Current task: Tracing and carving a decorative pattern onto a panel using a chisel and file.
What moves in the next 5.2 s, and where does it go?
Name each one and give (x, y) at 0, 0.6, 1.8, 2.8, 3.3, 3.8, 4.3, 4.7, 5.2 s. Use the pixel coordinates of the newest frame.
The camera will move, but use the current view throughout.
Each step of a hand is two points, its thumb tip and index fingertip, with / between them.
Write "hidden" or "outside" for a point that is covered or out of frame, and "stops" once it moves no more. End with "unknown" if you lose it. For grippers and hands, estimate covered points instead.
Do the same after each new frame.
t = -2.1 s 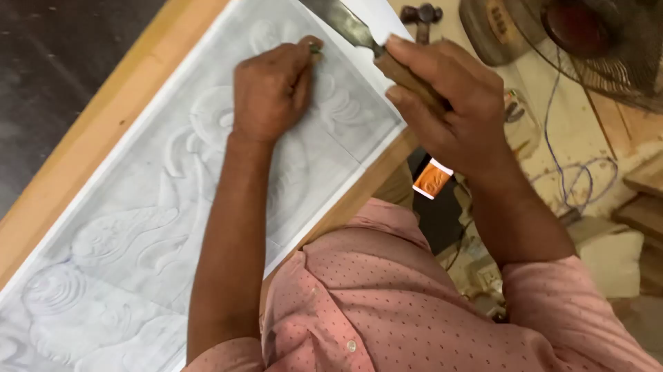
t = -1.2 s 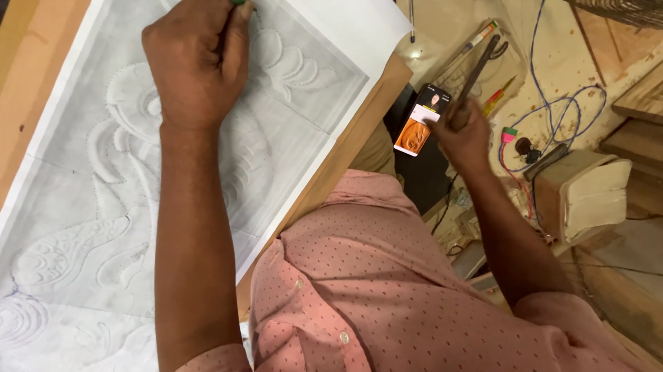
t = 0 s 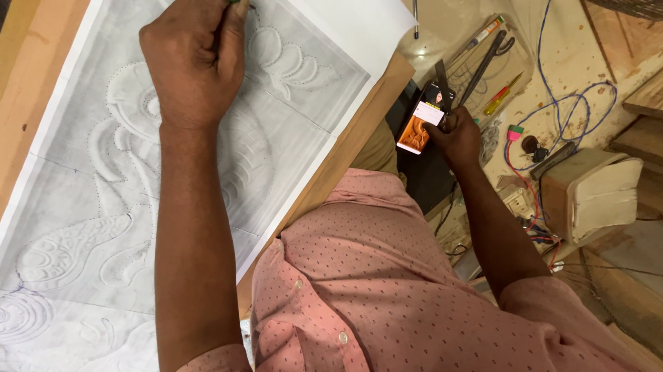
wide flat chisel with wooden handle: (445, 99) (442, 101) (439, 106) (449, 134) hidden hidden hidden (356, 83) (220, 48)
small green-banded carving chisel: (240, 2) (248, 7) (249, 7) (164, 29) (90, 69) (99, 69) (157, 42) (208, 26) (213, 35)
left hand: (234, 8)/(239, 21) (237, 3)/(240, 20) (236, 5)/(240, 17) (173, 39)/(181, 19) (97, 74)/(102, 51) (110, 77)/(116, 60) (163, 51)/(168, 53) (209, 41)/(210, 25) (215, 46)/(215, 35)
right hand: (425, 127)/(450, 123) (424, 128)/(449, 127) (421, 134)/(445, 134) (426, 158)/(447, 167) (507, 253)/(478, 251) unknown

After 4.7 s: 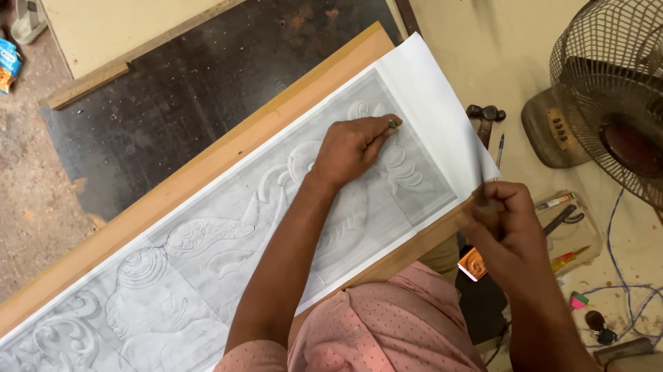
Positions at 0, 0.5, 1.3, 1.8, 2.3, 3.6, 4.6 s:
wide flat chisel with wooden handle: (480, 181) (419, 140) (418, 135) (407, 139) (394, 144) (426, 146) (427, 122)
small green-banded carving chisel: (394, 124) (391, 128) (386, 124) (379, 127) (372, 136) (389, 120) (389, 114)
left hand: (390, 131)/(394, 124) (389, 134)/(391, 129) (382, 133)/(387, 121) (378, 134)/(378, 125) (372, 139)/(372, 134) (387, 127)/(389, 120) (387, 125)/(390, 116)
right hand: (468, 227)/(480, 209) (437, 177)/(447, 146) (425, 169)/(428, 143) (418, 173)/(417, 147) (418, 172)/(419, 147) (437, 180)/(444, 150) (433, 160)/(438, 131)

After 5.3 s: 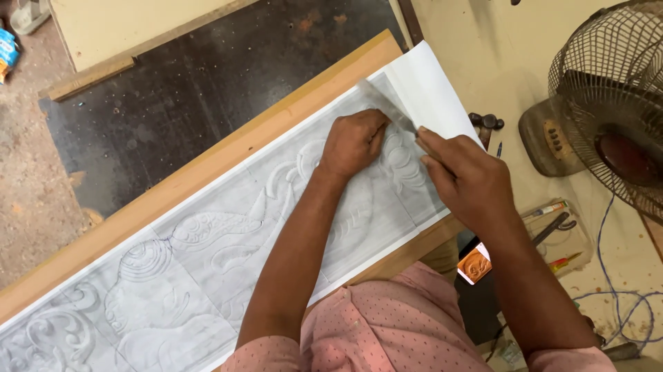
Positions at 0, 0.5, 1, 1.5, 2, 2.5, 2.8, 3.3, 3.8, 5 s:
wide flat chisel with wooden handle: (409, 127) (428, 123) (420, 123) (402, 133) (399, 138) (429, 127) (439, 124) (447, 119) (455, 116) (448, 112)
small green-banded carving chisel: (388, 122) (390, 113) (387, 115) (380, 126) (377, 130) (375, 118) (391, 99) (383, 98) (362, 80) (388, 107)
left hand: (388, 122)/(391, 117) (389, 121)/(390, 112) (385, 124)/(387, 114) (379, 133)/(381, 126) (379, 133)/(381, 122) (377, 123)/(377, 119) (390, 108)/(391, 98) (385, 102)/(386, 98) (365, 84)/(372, 79) (388, 113)/(390, 109)
right hand: (434, 154)/(438, 127) (434, 156)/(441, 130) (427, 159)/(430, 132) (420, 169)/(416, 141) (426, 169)/(429, 142) (440, 166)/(448, 134) (451, 159)/(461, 128) (455, 153)/(469, 122) (463, 152)/(476, 121) (463, 148)/(474, 114)

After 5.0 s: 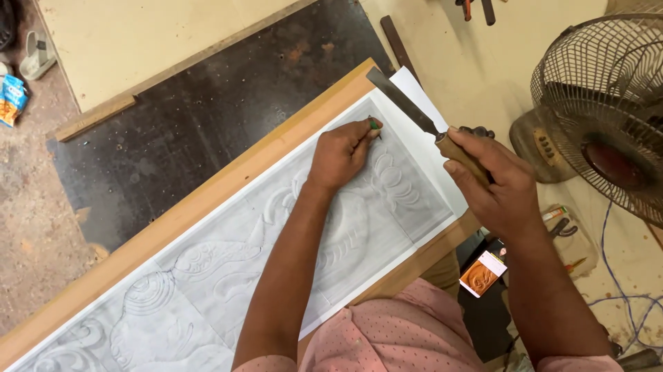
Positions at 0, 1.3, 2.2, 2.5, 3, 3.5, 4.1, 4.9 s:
wide flat chisel with wooden handle: (431, 129) (394, 132) (388, 131) (389, 128) (390, 131) (387, 132) (401, 129) (402, 132)
right hand: (448, 162)/(455, 129) (419, 162)/(419, 135) (412, 160)/(410, 135) (410, 157)/(409, 131) (416, 157)/(415, 131) (417, 160)/(417, 135) (414, 159)/(413, 133) (412, 168)/(413, 139)

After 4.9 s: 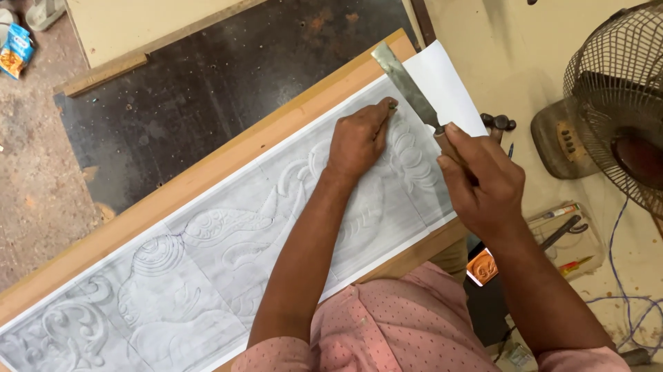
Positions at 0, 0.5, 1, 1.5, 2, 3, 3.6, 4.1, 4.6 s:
wide flat chisel with wooden handle: (431, 119) (425, 124) (414, 132) (410, 136) (436, 142) (460, 143) (450, 145) (448, 152) (426, 156)
small green-banded carving chisel: (393, 106) (390, 113) (383, 120) (379, 125) (387, 125) (298, 207) (321, 194) (373, 129) (380, 138)
left hand: (391, 115)/(392, 106) (388, 119)/(389, 109) (384, 127)/(386, 121) (385, 128)/(386, 121) (387, 132)/(388, 123) (301, 205)/(306, 200) (330, 196)/(330, 193) (376, 135)/(375, 134) (382, 141)/(381, 135)
right hand: (437, 157)/(442, 127) (436, 160)/(439, 131) (432, 168)/(431, 140) (436, 170)/(442, 140) (443, 173)/(451, 144) (463, 181)/(461, 165) (457, 180)/(454, 162) (455, 185)/(458, 165) (436, 180)/(444, 153)

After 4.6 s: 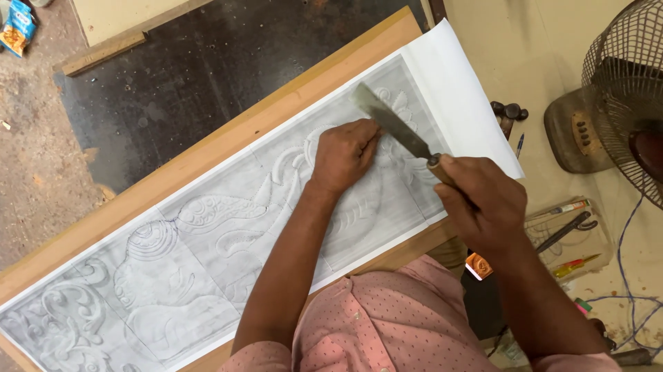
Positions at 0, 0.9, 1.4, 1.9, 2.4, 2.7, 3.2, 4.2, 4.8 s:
wide flat chisel with wooden handle: (424, 152) (407, 141) (414, 134) (409, 141) (410, 138) (413, 142) (408, 142) (435, 155) (426, 153)
left hand: (381, 133)/(380, 127) (373, 130)/(375, 118) (373, 130)/(374, 114) (374, 132)/(374, 126) (380, 135)/(380, 126) (382, 137)/(381, 130) (381, 142)/(382, 138) (384, 145)/(389, 132) (385, 145)/(390, 133)
right hand: (434, 177)/(443, 149) (420, 166)/(423, 139) (422, 165)/(427, 137) (425, 170)/(426, 144) (428, 175)/(427, 145) (430, 176)/(429, 149) (430, 175)/(432, 148) (441, 184)/(449, 158) (440, 186)/(448, 156)

